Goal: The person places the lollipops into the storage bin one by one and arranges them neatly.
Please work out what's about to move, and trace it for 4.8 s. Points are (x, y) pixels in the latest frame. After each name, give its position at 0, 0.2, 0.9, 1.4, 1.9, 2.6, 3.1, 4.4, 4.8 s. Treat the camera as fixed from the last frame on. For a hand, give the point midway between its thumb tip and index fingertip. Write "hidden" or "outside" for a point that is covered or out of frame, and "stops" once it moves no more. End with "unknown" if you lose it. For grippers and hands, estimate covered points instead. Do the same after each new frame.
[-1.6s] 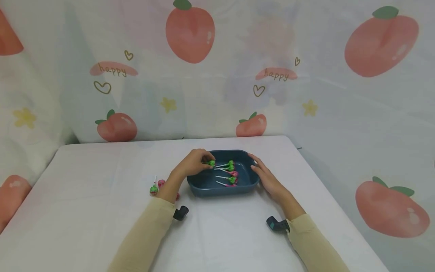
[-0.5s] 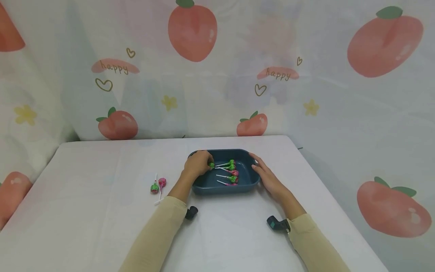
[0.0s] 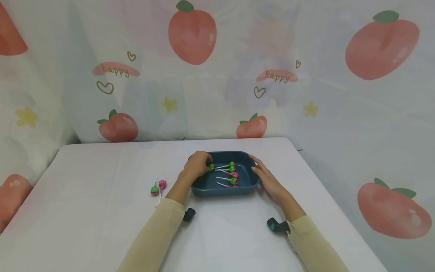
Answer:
left hand: (219, 165) (221, 164) (217, 168) (208, 168) (192, 167) (177, 179) (174, 181) (164, 189) (163, 188)

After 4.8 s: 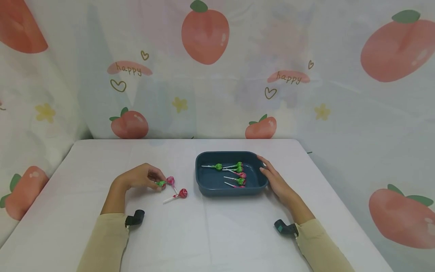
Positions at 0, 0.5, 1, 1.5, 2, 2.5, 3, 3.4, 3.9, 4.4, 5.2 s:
green lollipop: (160, 184) (159, 175) (162, 162) (175, 161) (186, 161) (200, 159) (215, 162) (219, 166) (219, 168) stops
left hand: (171, 186) (170, 176) (175, 163) (187, 162) (198, 163) (213, 161) (227, 164) (230, 167) (229, 169) stops

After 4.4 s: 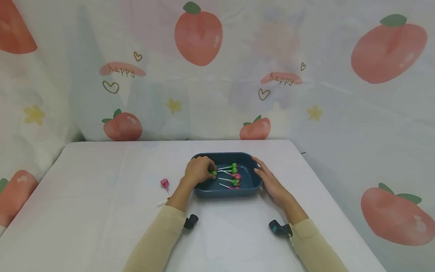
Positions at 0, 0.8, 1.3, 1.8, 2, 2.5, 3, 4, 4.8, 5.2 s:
pink lollipop: (165, 185) (165, 185) (165, 185) (165, 185) (165, 185) (165, 185) (165, 185) (165, 185) (145, 190) (144, 190)
left hand: (224, 174) (223, 172) (222, 172) (224, 171) (224, 170) (220, 171) (206, 170) (184, 177) (160, 184) (154, 190)

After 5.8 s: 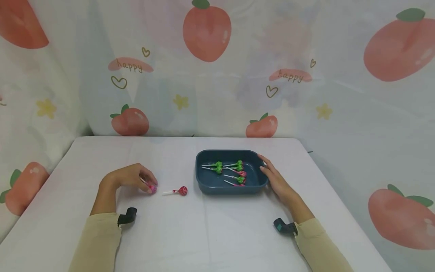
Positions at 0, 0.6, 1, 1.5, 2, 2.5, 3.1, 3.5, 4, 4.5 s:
pink lollipop: (151, 187) (158, 175) (171, 164) (184, 161) (200, 159) (211, 163) (218, 169) (219, 172) (218, 175) (218, 176)
left hand: (161, 188) (170, 176) (182, 164) (195, 161) (211, 160) (222, 165) (229, 170) (229, 173) stops

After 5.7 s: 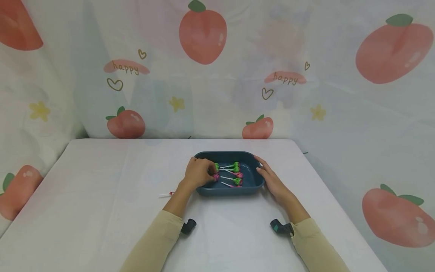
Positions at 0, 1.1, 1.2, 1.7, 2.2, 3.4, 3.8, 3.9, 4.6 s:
red lollipop: (170, 194) (170, 194) (170, 194) (170, 194) (170, 194) (178, 192) (178, 192) (178, 188) (176, 172)
left hand: (224, 176) (224, 177) (223, 177) (209, 170) (193, 175) (190, 194) (190, 193) (189, 192) (190, 173)

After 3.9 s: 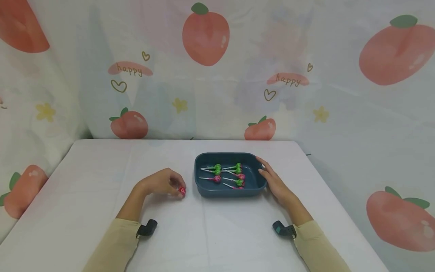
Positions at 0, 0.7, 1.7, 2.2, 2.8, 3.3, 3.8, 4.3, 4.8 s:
red lollipop: (181, 190) (181, 173) (197, 168) (206, 168) (217, 170) (218, 175) (217, 181) (217, 184) (217, 184)
left hand: (192, 192) (193, 174) (208, 169) (217, 170) (226, 172) (228, 176) (228, 182) stops

